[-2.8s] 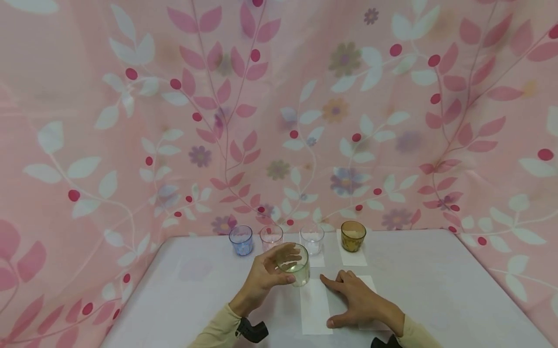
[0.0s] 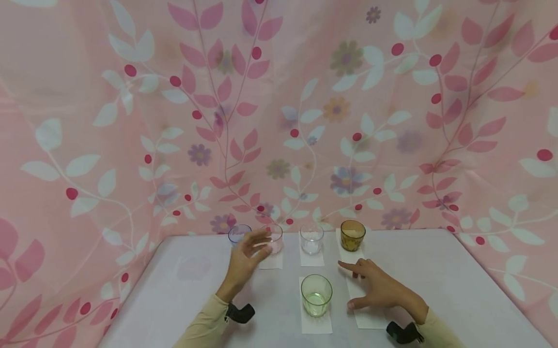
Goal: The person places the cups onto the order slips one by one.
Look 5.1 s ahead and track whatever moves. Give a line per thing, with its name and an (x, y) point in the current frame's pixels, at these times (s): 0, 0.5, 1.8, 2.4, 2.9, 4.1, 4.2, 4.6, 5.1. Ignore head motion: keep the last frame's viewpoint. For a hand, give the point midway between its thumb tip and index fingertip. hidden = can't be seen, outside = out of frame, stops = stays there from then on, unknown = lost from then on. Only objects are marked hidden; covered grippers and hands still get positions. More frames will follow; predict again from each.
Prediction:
blue glass cup: (239, 235) (239, 235) (240, 240) (239, 241) (233, 236) (256, 236) (264, 240) (294, 254) (331, 266)
left hand: (268, 242) (234, 229) (238, 234) (238, 235) (231, 231) (253, 234) (262, 237) (294, 252) (332, 263)
right hand: (342, 286) (368, 285) (372, 294) stops

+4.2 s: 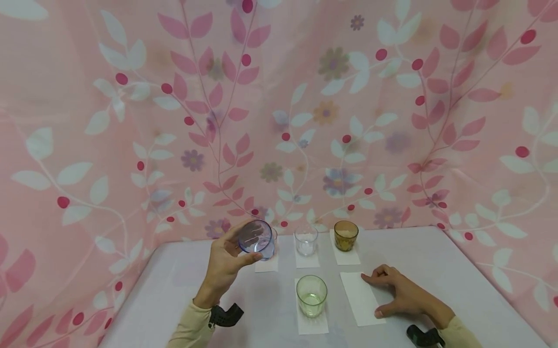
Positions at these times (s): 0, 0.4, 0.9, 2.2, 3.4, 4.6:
blue glass cup: (257, 241) (287, 253) (323, 263) (364, 275) (364, 284) (364, 286)
left hand: (256, 239) (288, 252) (325, 262) (366, 270) (366, 280) (367, 278)

